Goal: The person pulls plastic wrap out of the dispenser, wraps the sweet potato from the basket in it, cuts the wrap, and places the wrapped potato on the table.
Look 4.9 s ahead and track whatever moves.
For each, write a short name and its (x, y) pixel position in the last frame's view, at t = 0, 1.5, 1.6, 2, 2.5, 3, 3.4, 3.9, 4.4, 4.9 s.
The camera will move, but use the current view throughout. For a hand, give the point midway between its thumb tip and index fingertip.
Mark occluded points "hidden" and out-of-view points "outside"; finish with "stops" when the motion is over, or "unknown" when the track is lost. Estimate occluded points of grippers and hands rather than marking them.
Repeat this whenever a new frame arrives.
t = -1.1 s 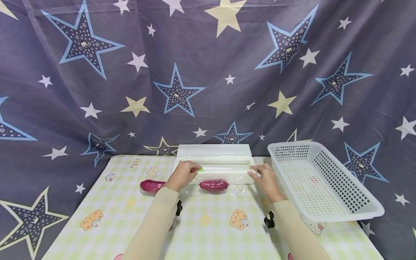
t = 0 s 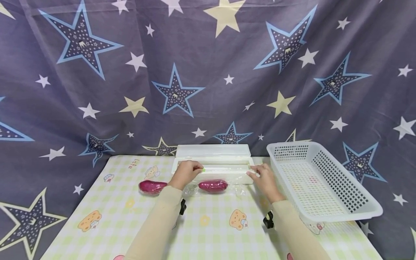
green slide cutter tab: (203, 170) (212, 171) (213, 171) (215, 171) (218, 170) (225, 170) (227, 170) (231, 170) (236, 170) (240, 170)
left hand: (198, 169) (207, 169) (208, 169) (210, 169) (212, 169) (219, 169) (222, 169) (225, 169) (230, 169) (234, 168)

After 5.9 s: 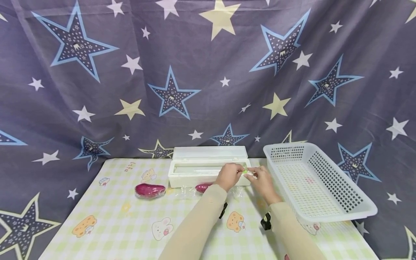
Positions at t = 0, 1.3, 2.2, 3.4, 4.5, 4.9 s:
purple sweet potato in plastic wrap: (204, 188) (204, 188) (204, 188) (209, 189) (210, 195) (211, 196)
left hand: (238, 171) (239, 172) (208, 174) (201, 187) (203, 195) (203, 197)
right hand: (241, 171) (242, 169) (229, 177) (212, 187) (214, 189) (215, 192)

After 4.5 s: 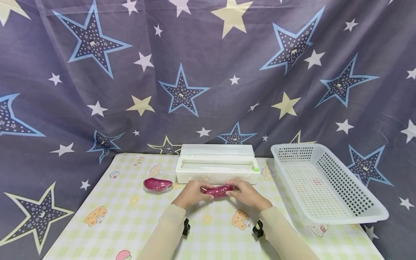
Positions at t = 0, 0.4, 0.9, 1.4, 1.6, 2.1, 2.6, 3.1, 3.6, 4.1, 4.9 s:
purple sweet potato in plastic wrap: (217, 191) (218, 192) (218, 199) (218, 203) (217, 203) (216, 203) (217, 202) (218, 199) (218, 196) (218, 196) (218, 190)
left hand: (209, 191) (209, 193) (209, 197) (208, 200) (208, 202) (207, 201) (206, 198) (204, 196) (211, 199) (211, 198) (210, 190)
right hand: (220, 187) (221, 189) (221, 196) (221, 200) (221, 199) (220, 196) (218, 201) (218, 197) (217, 197) (217, 196) (218, 189)

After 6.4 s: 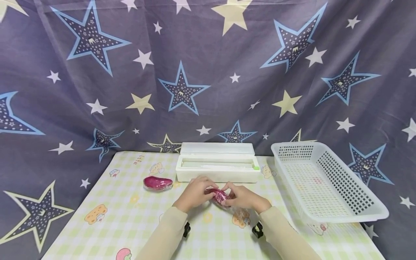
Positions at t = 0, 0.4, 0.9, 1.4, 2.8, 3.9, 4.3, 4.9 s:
purple sweet potato in plastic wrap: (219, 195) (219, 199) (219, 203) (220, 204) (220, 201) (218, 206) stops
left hand: (212, 191) (212, 197) (212, 199) (211, 207) (217, 212) (213, 200) (213, 195) (213, 195)

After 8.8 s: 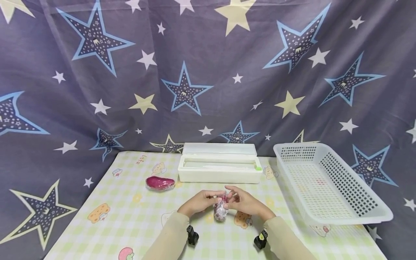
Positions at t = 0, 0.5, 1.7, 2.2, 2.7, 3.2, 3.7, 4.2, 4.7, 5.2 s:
purple sweet potato in plastic wrap: (221, 207) (221, 208) (220, 206) (220, 207) (219, 208) (218, 208) (216, 207) (218, 201) (216, 202) (215, 198)
left hand: (218, 194) (217, 195) (217, 199) (216, 200) (214, 199) (217, 206) (213, 209) (206, 199) (210, 200) (210, 194)

